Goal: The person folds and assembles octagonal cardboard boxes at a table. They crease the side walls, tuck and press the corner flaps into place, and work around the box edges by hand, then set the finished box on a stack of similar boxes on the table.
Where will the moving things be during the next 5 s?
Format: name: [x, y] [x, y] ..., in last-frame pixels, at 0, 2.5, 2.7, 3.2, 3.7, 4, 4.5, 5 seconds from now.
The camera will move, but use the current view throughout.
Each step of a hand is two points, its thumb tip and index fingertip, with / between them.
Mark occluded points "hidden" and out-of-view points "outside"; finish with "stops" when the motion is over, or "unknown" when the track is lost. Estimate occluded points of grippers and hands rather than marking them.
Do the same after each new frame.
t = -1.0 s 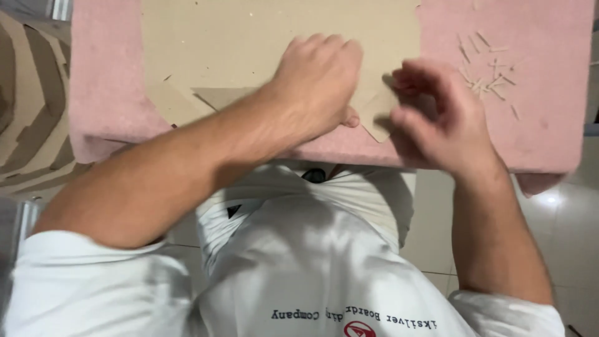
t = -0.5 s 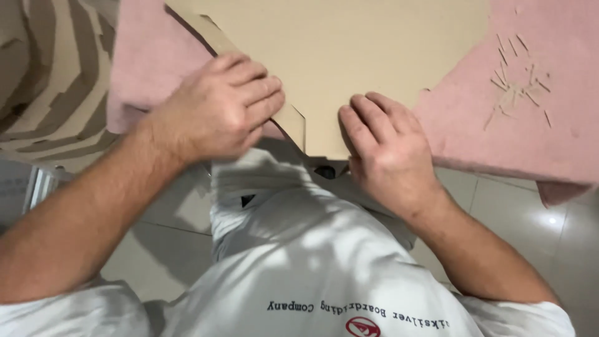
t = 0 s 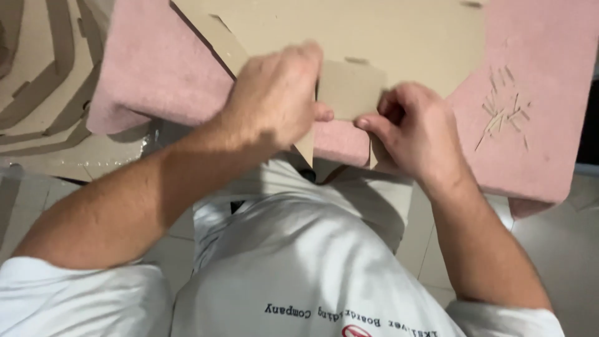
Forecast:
octagonal cardboard box tray: [342, 37] [354, 45] [332, 31] [318, 45] [322, 16] [321, 18] [322, 23] [331, 44]
left hand: [336, 121]/[310, 84] [293, 134]/[253, 124] [342, 138]/[331, 95] [305, 134]/[296, 142] [322, 112]/[312, 113] [319, 113]/[294, 70] [322, 110]/[304, 119] [309, 126]/[309, 93]
right hand: [355, 121]/[386, 117] [355, 142]/[383, 126] [398, 119]/[404, 110] [385, 158]/[381, 139] [360, 122]/[374, 111] [342, 117]/[374, 116] [347, 120]/[361, 120] [342, 136]/[363, 120]

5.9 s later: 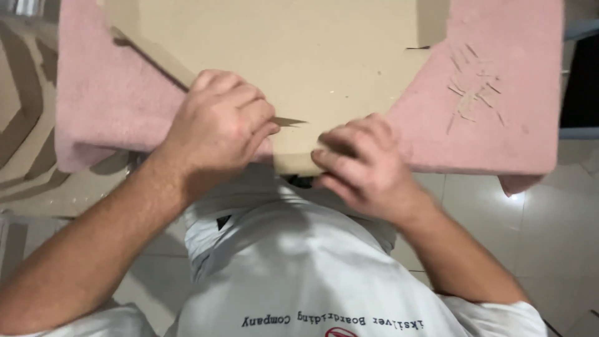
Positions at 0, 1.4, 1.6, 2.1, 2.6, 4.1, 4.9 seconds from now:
octagonal cardboard box tray: [285, 42] [289, 22] [290, 19] [300, 33] [290, 21] [295, 42] [314, 37]
left hand: [278, 124]/[266, 118] [298, 105]/[295, 90] [285, 105]/[293, 131] [322, 109]/[308, 120] [316, 120]/[304, 127] [278, 145]/[277, 132] [316, 111]/[304, 128]
right hand: [318, 181]/[318, 145] [343, 107]/[348, 113] [352, 103]/[349, 112] [365, 102]/[375, 97] [327, 162]/[328, 176] [356, 113]/[356, 120] [344, 91]/[355, 96]

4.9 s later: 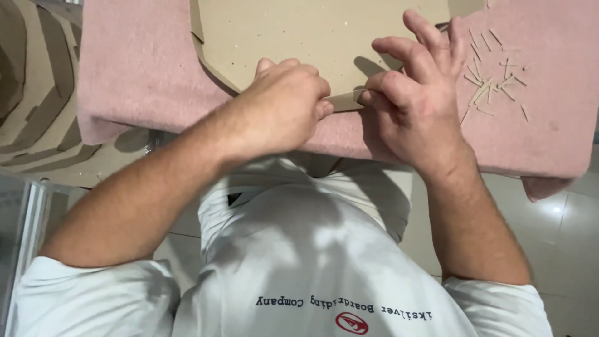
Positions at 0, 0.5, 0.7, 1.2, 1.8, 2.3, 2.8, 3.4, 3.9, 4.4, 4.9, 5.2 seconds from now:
octagonal cardboard box tray: [332, 28] [321, 20] [317, 26] [291, 26] [316, 38] [306, 44] [306, 42] [313, 46] [318, 43] [301, 42] [308, 39] [312, 33]
left hand: [334, 104]/[321, 122] [341, 87]/[339, 102] [322, 105]/[326, 112] [310, 94]/[317, 89] [303, 113]/[282, 117] [289, 112]/[284, 106] [308, 135]/[293, 115] [306, 118]/[303, 137] [347, 107]/[344, 115] [231, 118]/[262, 86] [300, 114]/[290, 124] [323, 134]/[298, 114]
right hand: [363, 83]/[374, 88] [347, 119]/[344, 132] [411, 133]/[422, 116] [409, 67]/[387, 47] [352, 160]/[346, 129] [376, 103]/[384, 104] [361, 103]/[364, 110] [341, 104]/[357, 106] [342, 130]/[339, 144] [484, 123]/[529, 103] [369, 129]/[370, 113] [373, 118]/[375, 114]

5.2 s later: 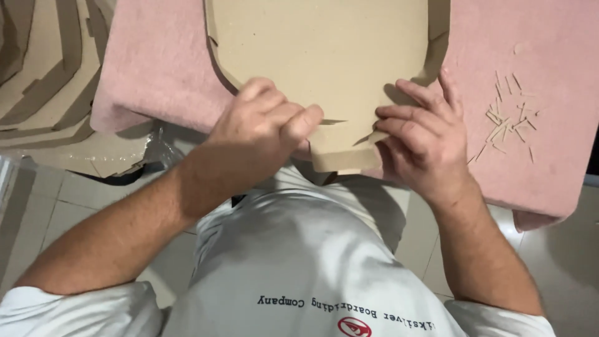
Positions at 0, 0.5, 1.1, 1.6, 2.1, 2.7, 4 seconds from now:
octagonal cardboard box tray: [328, 47] [338, 53] [329, 57] [333, 59] [340, 54] [335, 57] [345, 45]
left hand: [331, 143]/[311, 122] [312, 155]/[306, 136] [329, 148]/[303, 131] [317, 135]/[307, 132] [338, 125]/[337, 96] [346, 122]/[328, 132] [369, 128]/[356, 134]
right hand: [375, 130]/[378, 128] [381, 124]/[385, 125] [372, 123]/[387, 128] [371, 124]/[383, 120] [378, 116]/[384, 130] [376, 109]/[384, 114] [396, 125]/[411, 105]

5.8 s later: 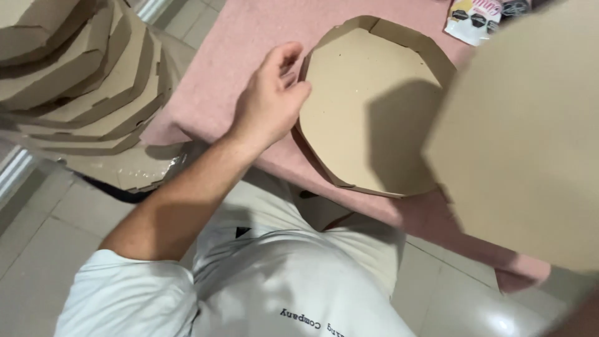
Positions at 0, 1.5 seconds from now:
octagonal cardboard box tray: [379, 108] [290, 175]
octagonal cardboard box lid: [529, 140] [403, 140]
left hand: [307, 85]/[297, 45] [346, 72]/[325, 76]
right hand: outside/[586, 162] [484, 175]/[498, 157]

